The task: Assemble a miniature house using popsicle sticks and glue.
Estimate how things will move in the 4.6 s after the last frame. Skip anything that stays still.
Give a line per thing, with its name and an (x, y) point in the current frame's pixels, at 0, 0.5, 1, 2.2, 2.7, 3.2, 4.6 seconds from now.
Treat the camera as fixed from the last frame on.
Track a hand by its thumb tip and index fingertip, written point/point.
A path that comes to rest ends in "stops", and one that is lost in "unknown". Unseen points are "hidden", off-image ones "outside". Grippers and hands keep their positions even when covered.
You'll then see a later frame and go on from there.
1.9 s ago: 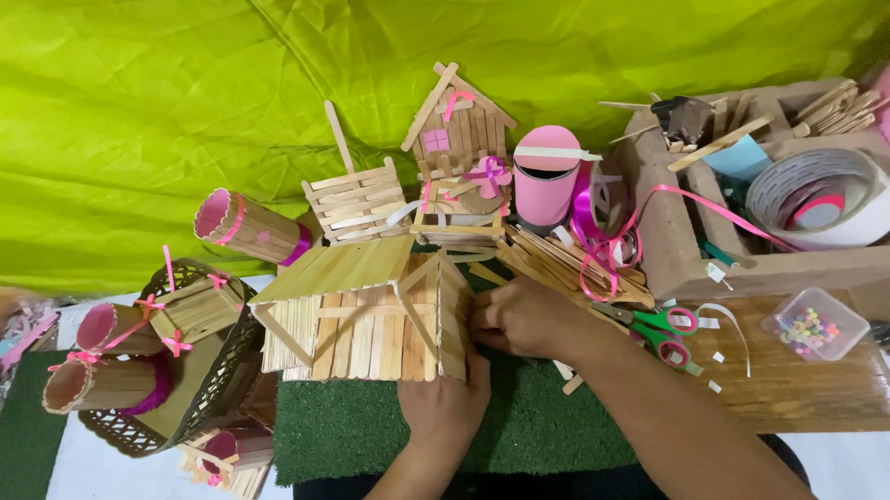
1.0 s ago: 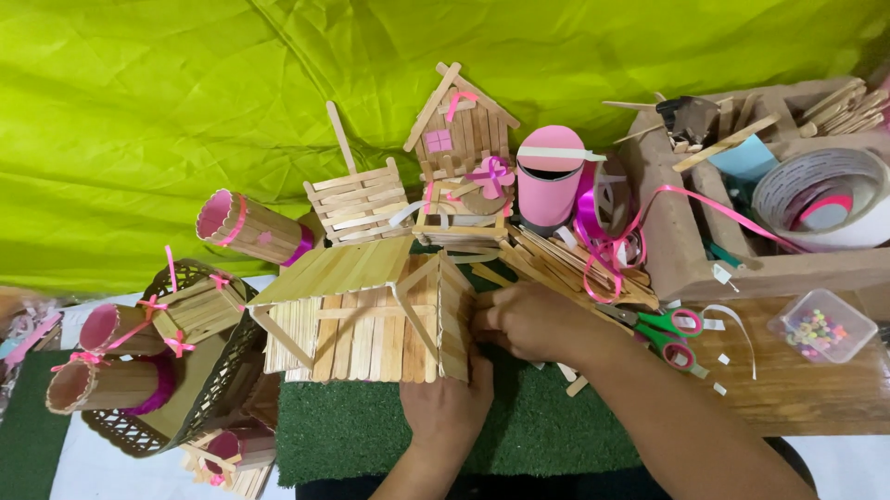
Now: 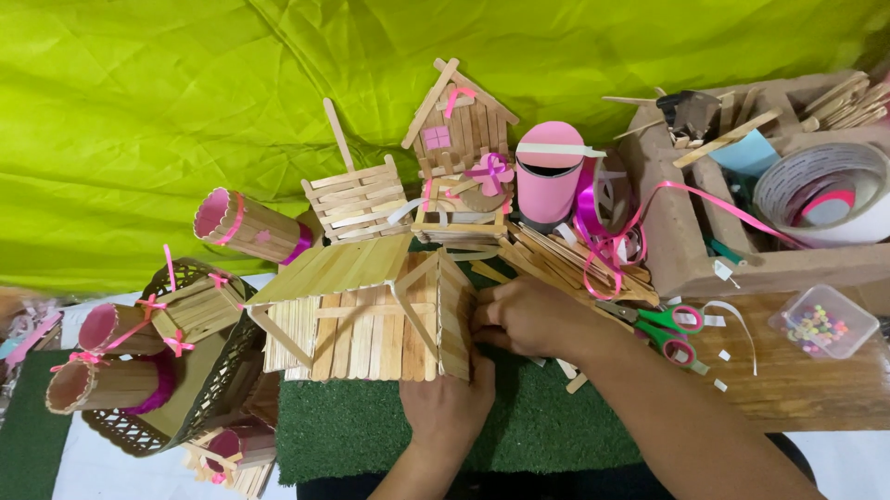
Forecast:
left hand: (468, 351)/(459, 333) (472, 350)/(460, 347) (474, 347)/(461, 331) (478, 339)/(456, 320) (478, 342)/(455, 314) (479, 341)/(448, 324) (479, 341)/(454, 318)
right hand: (479, 341)/(477, 336) (479, 338)/(480, 339) (483, 336)/(482, 334) (486, 319)/(477, 311) (484, 321)/(475, 320) (484, 318)/(477, 317) (484, 307)/(476, 303)

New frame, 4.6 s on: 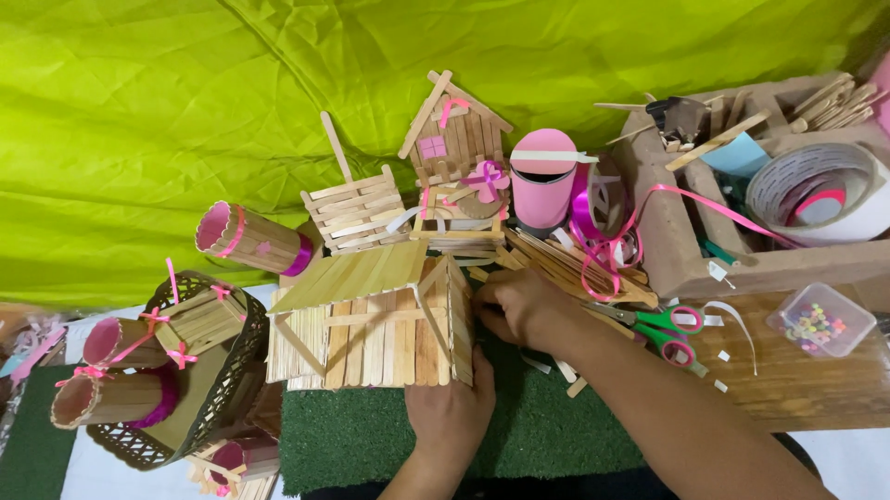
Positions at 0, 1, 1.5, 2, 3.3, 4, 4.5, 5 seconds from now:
right hand: (483, 313)/(475, 310) (480, 303)/(472, 306) (486, 307)/(477, 310) (488, 299)/(456, 275) (487, 286)/(469, 293) (485, 290)/(455, 274) (468, 268)/(472, 293) (471, 264)/(478, 298)

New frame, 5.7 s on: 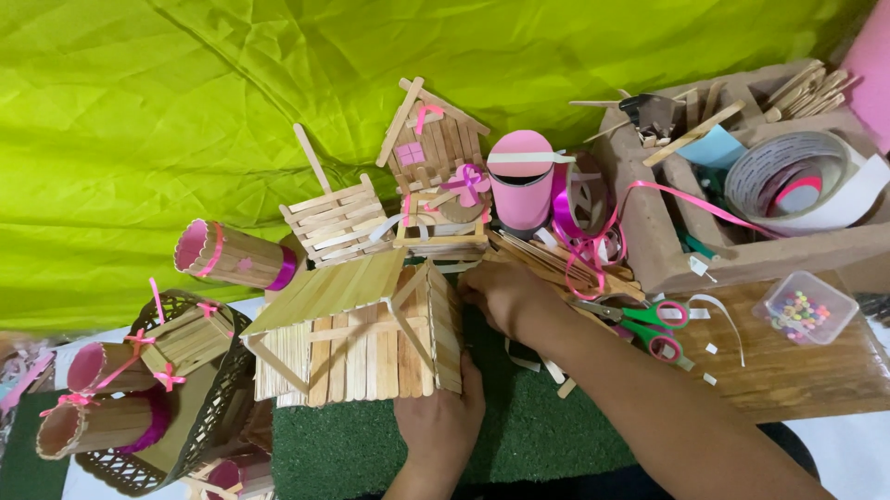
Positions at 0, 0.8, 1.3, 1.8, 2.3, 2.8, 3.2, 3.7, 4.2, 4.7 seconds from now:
popsicle stick house with half-built roof: (370, 332) (372, 330) (373, 328) (367, 317) (355, 330) (336, 345) (341, 338) (338, 345) (331, 350) (329, 349)
left hand: (466, 353)/(436, 336) (467, 352)/(442, 344) (476, 363)/(424, 337) (424, 428)/(394, 391) (375, 401)/(379, 371) (361, 401)/(367, 381) (361, 395)/(368, 391) (353, 397)/(363, 384) (354, 399)/(361, 379) (353, 396)/(361, 398)
right hand: (478, 297)/(480, 306) (469, 305)/(466, 310) (481, 307)/(463, 304) (473, 292)/(461, 290) (447, 349)/(416, 258) (402, 430)/(400, 266) (405, 422)/(414, 292) (405, 417)/(389, 286) (395, 427)/(368, 288) (387, 416)/(364, 292)

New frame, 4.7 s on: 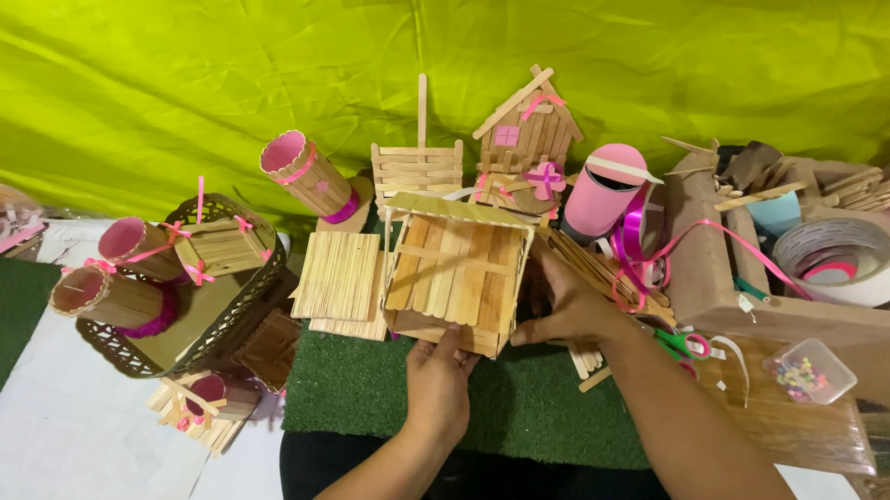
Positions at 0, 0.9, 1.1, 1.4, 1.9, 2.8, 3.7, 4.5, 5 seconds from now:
popsicle stick house with half-built roof: (456, 272) (451, 273) (455, 272) (455, 272) (454, 273) (447, 275) (465, 284) (489, 325) (488, 329)
left hand: (453, 324)/(460, 328) (460, 322)/(470, 325) (465, 321)/(471, 312) (468, 324)/(473, 323) (467, 325)/(474, 312) (470, 329)/(476, 315) (472, 347)/(479, 338) (470, 397)/(495, 376) (477, 401)/(507, 387)
right hand: (515, 340)/(504, 231) (517, 313)/(509, 233) (507, 321)/(510, 236) (515, 341)/(514, 238) (499, 356)/(518, 236) (511, 340)/(518, 222) (553, 295)/(537, 280) (548, 306)/(554, 308) (536, 320)/(522, 306)

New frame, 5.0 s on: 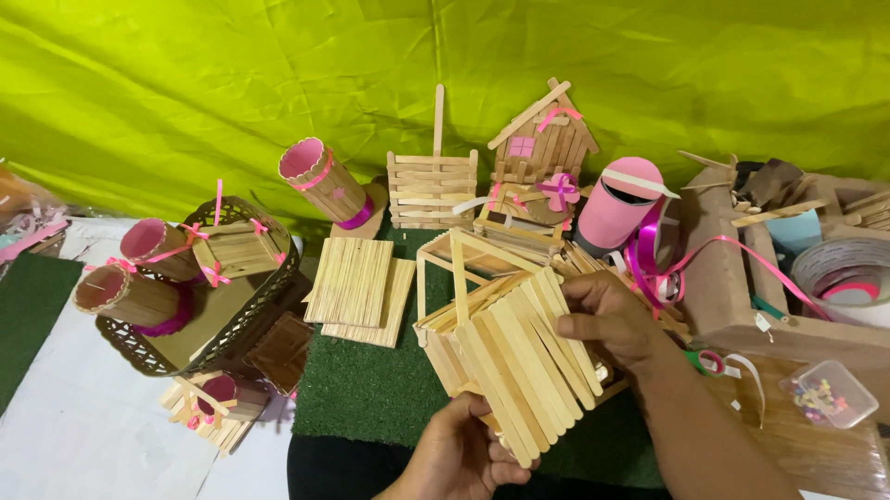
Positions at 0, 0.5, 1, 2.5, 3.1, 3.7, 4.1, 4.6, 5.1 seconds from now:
popsicle stick house with half-built roof: (505, 336) (479, 326) (474, 331) (490, 332) (496, 329) (494, 327) (500, 329) (509, 332) (519, 325)
left hand: (492, 408)/(522, 394) (427, 371)/(466, 433) (404, 351)/(384, 323) (428, 324)/(436, 316) (436, 315)/(436, 334) (443, 316)/(435, 334) (444, 312)/(442, 322) (436, 314)/(430, 299) (466, 416)/(457, 332)
right hand: (553, 328)/(539, 314) (543, 324)/(531, 315) (540, 287)/(535, 273) (541, 276)/(531, 275) (524, 261)/(540, 262) (529, 289)/(529, 288) (551, 283)/(561, 245) (597, 284)/(584, 293) (575, 303)/(597, 332)

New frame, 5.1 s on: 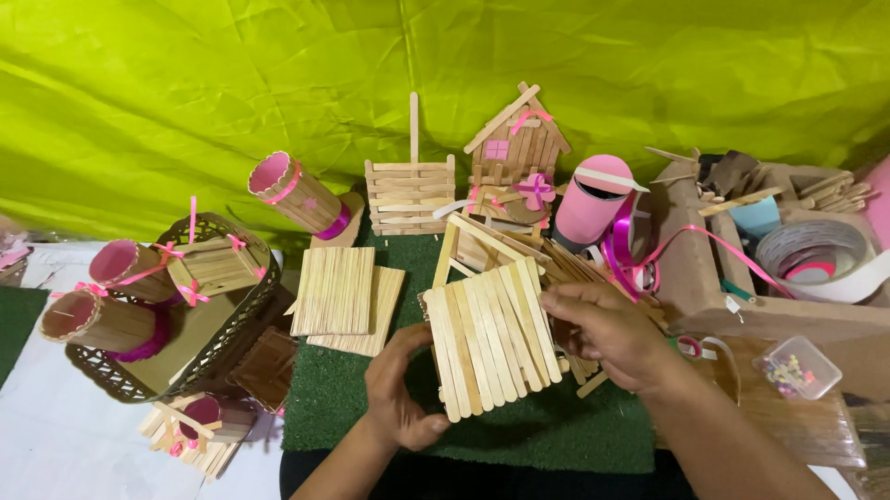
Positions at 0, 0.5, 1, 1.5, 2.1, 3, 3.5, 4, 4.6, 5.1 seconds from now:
left hand: (444, 419)/(431, 337) (474, 377)/(458, 397) (472, 374)/(462, 397) (474, 375)/(462, 396) (480, 373)/(472, 387) (471, 425)/(444, 372) (456, 414)/(449, 377) (461, 414)/(450, 371) (456, 410)/(444, 372) (451, 404)/(448, 374)
right hand: (545, 299)/(567, 326) (524, 322)/(543, 335) (525, 327)/(514, 324) (526, 335)/(517, 331) (523, 341)/(508, 333) (515, 350)/(502, 328) (519, 344)/(505, 322) (518, 345)/(505, 330) stops

